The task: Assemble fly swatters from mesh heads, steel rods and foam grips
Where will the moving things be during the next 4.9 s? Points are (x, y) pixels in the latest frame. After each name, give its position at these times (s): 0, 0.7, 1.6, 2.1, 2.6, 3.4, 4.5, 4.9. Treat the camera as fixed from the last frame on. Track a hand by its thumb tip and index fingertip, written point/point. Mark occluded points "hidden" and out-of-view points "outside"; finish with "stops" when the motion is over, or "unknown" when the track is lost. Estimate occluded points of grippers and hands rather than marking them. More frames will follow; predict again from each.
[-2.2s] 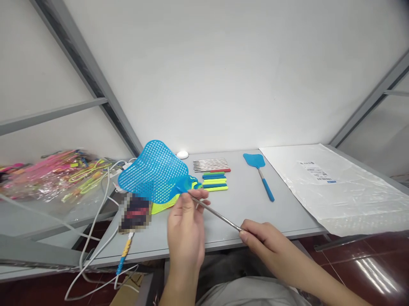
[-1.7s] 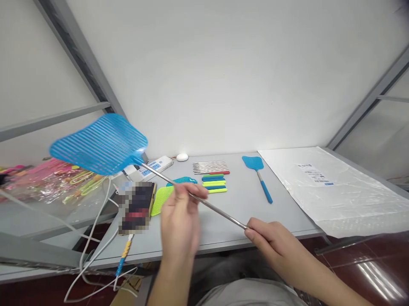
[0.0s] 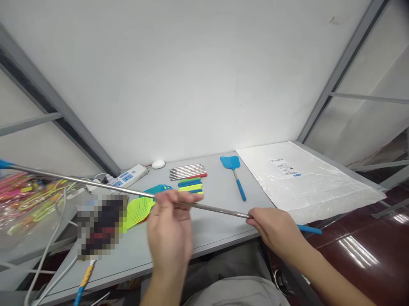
blue telescopic fly swatter: (144, 195) (145, 184) (151, 186) (183, 206) (186, 213) (193, 200) (234, 173) (226, 173)
left hand: (166, 192)/(182, 201) (176, 185)/(192, 190) (191, 189)/(206, 192) (81, 200)/(112, 183) (61, 204)/(77, 191) (169, 184)/(181, 177) (247, 197)/(242, 188) (242, 192)/(236, 183)
right hand: (247, 219)/(254, 228) (265, 218)/(266, 221) (270, 216)/(274, 220) (277, 223)/(279, 224) (270, 228)/(276, 228) (207, 219)/(217, 245) (251, 181)/(251, 178) (239, 177)/(240, 178)

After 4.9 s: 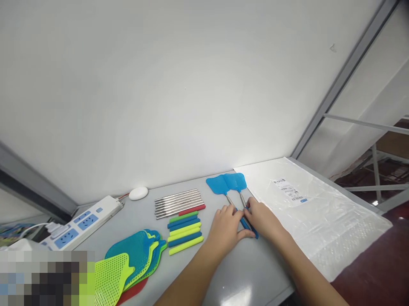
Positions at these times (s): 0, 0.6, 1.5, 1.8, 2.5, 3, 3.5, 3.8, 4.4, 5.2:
yellow foam grip: (186, 245) (186, 245) (186, 245) (186, 245) (194, 248) (196, 252) (201, 255) (198, 253) (197, 262) (196, 244)
telescopic steel rod: (177, 195) (177, 195) (177, 195) (177, 195) (177, 195) (177, 195) (178, 198) (177, 189) (199, 237) (175, 235)
yellow mesh swatter head: (106, 281) (106, 281) (106, 281) (106, 281) (106, 281) (106, 281) (106, 281) (106, 281) (106, 281) (103, 297)
left hand: (258, 235)/(246, 219) (253, 231)/(244, 211) (256, 240)/(242, 214) (257, 242)/(243, 212) (188, 260)/(189, 249) (180, 274)/(183, 265) (177, 271)/(185, 261) (177, 269)/(183, 261) (172, 286)/(182, 268) outside/(109, 297)
right hand: (248, 208)/(248, 209) (243, 204)/(242, 203) (253, 206)/(251, 202) (257, 208)/(254, 206) (213, 212)/(212, 212) (169, 199)/(172, 199) (171, 201)/(170, 195) (170, 197)/(170, 192) (190, 247)/(194, 246) (157, 252)/(160, 241)

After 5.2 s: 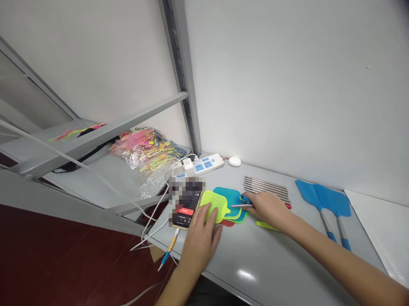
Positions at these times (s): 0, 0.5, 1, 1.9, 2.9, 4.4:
telescopic steel rod: (259, 205) (270, 212) (364, 268) (362, 302) (389, 277) (363, 260)
blue foam grip: (262, 214) (259, 213) (357, 264) (381, 305) (303, 256) (301, 256)
blue mesh swatter head: (229, 201) (235, 202) (293, 214) (268, 245) (303, 265) (303, 265)
yellow mesh swatter head: (213, 207) (219, 207) (226, 204) (218, 203) stops
left hand: (219, 227)/(220, 210) (217, 225)/(225, 214) (234, 223)/(237, 213) (285, 257)/(277, 256) (297, 266)/(298, 271) (267, 205)/(294, 217)
right hand: (245, 206)/(246, 200) (259, 209)/(255, 207) (333, 239)/(327, 229) (344, 293)/(326, 275) (379, 248)/(341, 238) (386, 231)/(377, 255)

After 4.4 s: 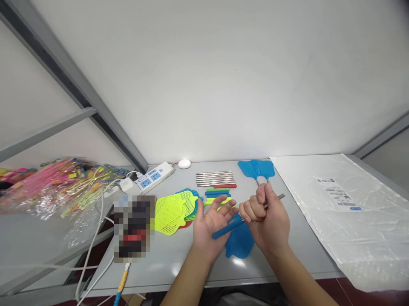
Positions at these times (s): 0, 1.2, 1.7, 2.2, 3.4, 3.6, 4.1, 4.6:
telescopic steel rod: (262, 210) (237, 216) (211, 251) (200, 249) (212, 245) (203, 250) (212, 270) (221, 304)
blue foam grip: (227, 229) (209, 240) (172, 250) (169, 247) (181, 250) hidden hidden hidden
blue mesh swatter head: (240, 237) (240, 237) (240, 237) (240, 237) (240, 237) (235, 239) (251, 246) outside
left hand: (206, 198)/(225, 199) (194, 203)/(201, 214) (127, 208)/(135, 219) (139, 226)/(166, 242) (205, 247)/(210, 250) (201, 255)/(203, 258) (211, 280)/(212, 273) outside
right hand: (267, 184)/(262, 203) (243, 192)/(237, 208) (207, 256)/(205, 266) (204, 250)/(207, 264) (215, 246)/(210, 244) (233, 235)/(234, 211) (243, 246)/(248, 225) (305, 305)/(293, 282)

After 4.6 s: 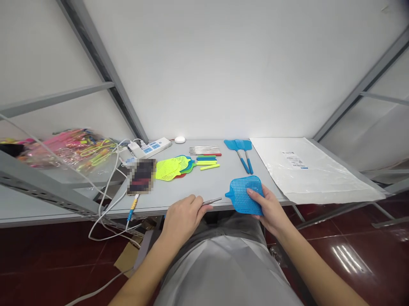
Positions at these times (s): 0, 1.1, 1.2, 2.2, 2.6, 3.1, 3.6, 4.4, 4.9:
telescopic steel rod: (202, 204) (208, 217) (209, 215) (220, 200) (236, 170) (239, 147) (229, 148) (232, 152) (239, 147)
blue foam grip: hidden (171, 228) (171, 227) hidden hidden hidden hidden (207, 167) (199, 159)
blue mesh swatter head: (247, 196) (256, 212) (257, 209) (262, 190) (255, 142) (256, 123) (248, 122) (253, 119) (276, 108)
left hand: (209, 206)/(198, 211) (220, 222)/(205, 224) (221, 221)/(207, 223) (230, 198)/(225, 206) (242, 164)/(243, 175) (243, 143)/(242, 150) (229, 146)/(226, 154) (229, 151)/(225, 163) (226, 151)/(223, 160)
right hand: (248, 188)/(246, 187) (256, 202)/(252, 196) (257, 202)/(253, 194) (271, 186)/(262, 191) (245, 162)/(248, 175) (245, 139)/(249, 149) (239, 137)/(244, 147) (241, 141)/(236, 148) (238, 143)/(231, 150)

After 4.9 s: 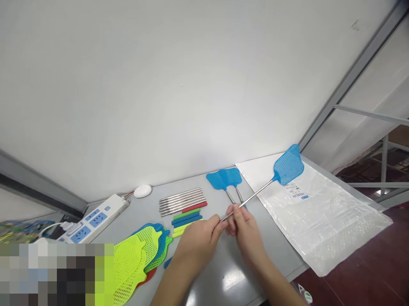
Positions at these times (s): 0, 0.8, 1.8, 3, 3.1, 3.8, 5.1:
telescopic steel rod: (236, 209) (245, 212) (255, 210) (255, 232) (256, 226) (259, 233) (222, 227)
blue foam grip: (179, 253) (114, 278) (97, 289) outside (117, 303) (133, 290) outside
blue mesh swatter head: (289, 165) (318, 172) hidden hidden hidden hidden (290, 190)
left hand: (221, 222)/(219, 236) (174, 242)/(163, 259) (165, 243)/(160, 262) (116, 299)/(144, 281) (114, 298)/(138, 285) (130, 285)/(156, 274) (57, 304)/(85, 293)
right hand: (235, 206)/(227, 215) (281, 186)/(275, 191) (237, 217)/(233, 213) (226, 246)/(223, 243) (230, 240)/(226, 238) (224, 248)/(219, 243) (238, 215)/(234, 214)

